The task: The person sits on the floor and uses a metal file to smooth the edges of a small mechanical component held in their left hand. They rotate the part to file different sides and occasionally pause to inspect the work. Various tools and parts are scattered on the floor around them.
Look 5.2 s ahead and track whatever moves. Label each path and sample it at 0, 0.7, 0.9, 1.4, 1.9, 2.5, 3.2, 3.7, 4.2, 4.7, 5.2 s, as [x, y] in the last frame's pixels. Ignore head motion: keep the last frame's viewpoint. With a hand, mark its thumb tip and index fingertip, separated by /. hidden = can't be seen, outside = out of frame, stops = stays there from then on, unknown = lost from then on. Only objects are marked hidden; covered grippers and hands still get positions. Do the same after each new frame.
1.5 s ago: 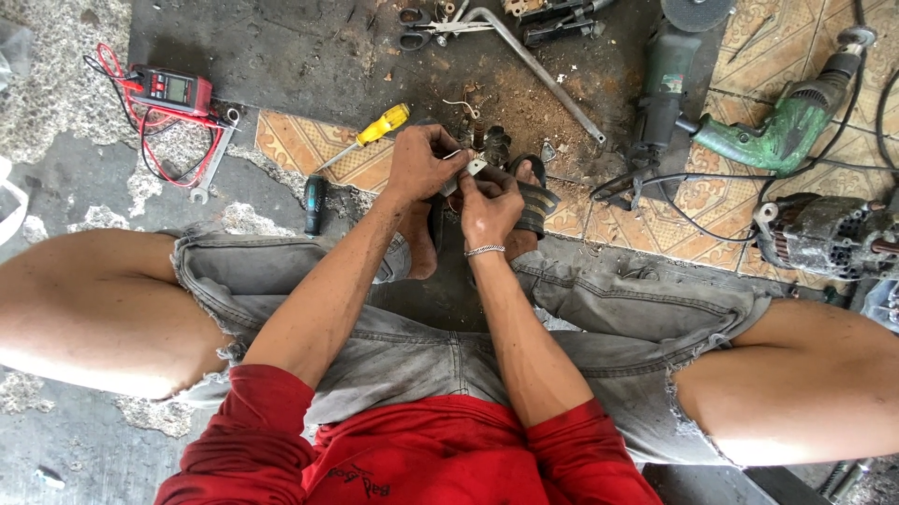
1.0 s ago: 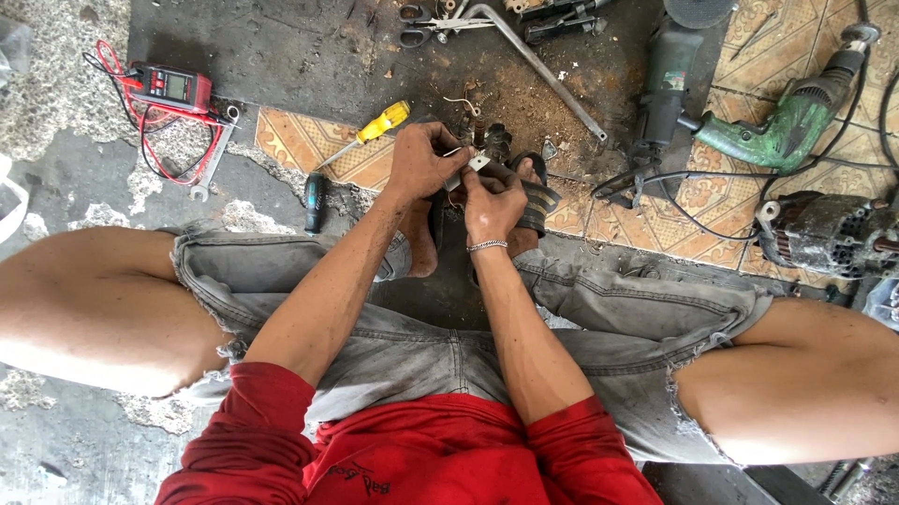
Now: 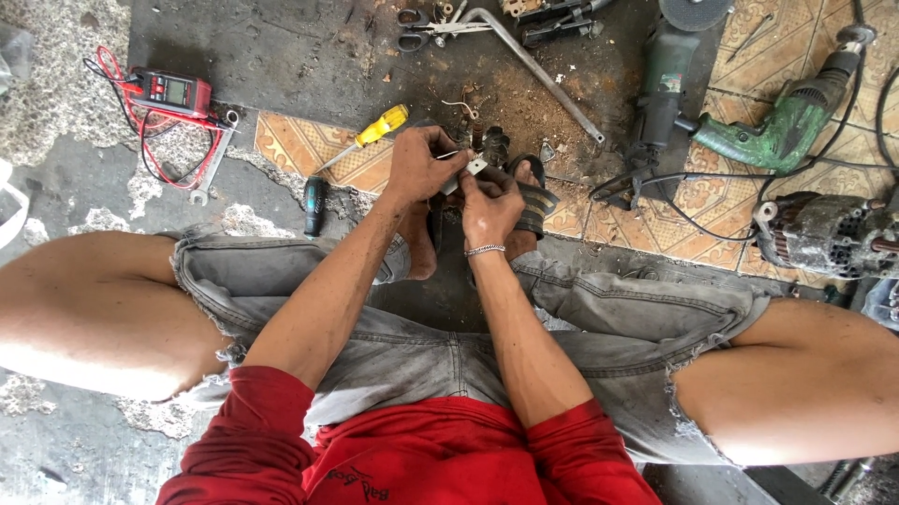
thin white wire: [448, 156] [451, 152] [451, 151] [449, 150] [451, 149] [452, 147] [450, 147] [453, 145] [456, 147] [459, 140] [461, 140]
left hand: [470, 151]/[457, 151] [470, 152]/[461, 146] [472, 152]/[462, 144] [469, 152]/[462, 141] [470, 152]/[466, 139] stops
right hand: [465, 174]/[484, 172] [472, 172]/[485, 169] [473, 171]/[484, 167] [471, 173]/[482, 168] [473, 171]/[483, 165] [468, 170]/[481, 164] [469, 170]/[480, 167] [479, 174]/[489, 170] [483, 181]/[482, 171] [476, 176]/[478, 167] [470, 168]/[473, 163]

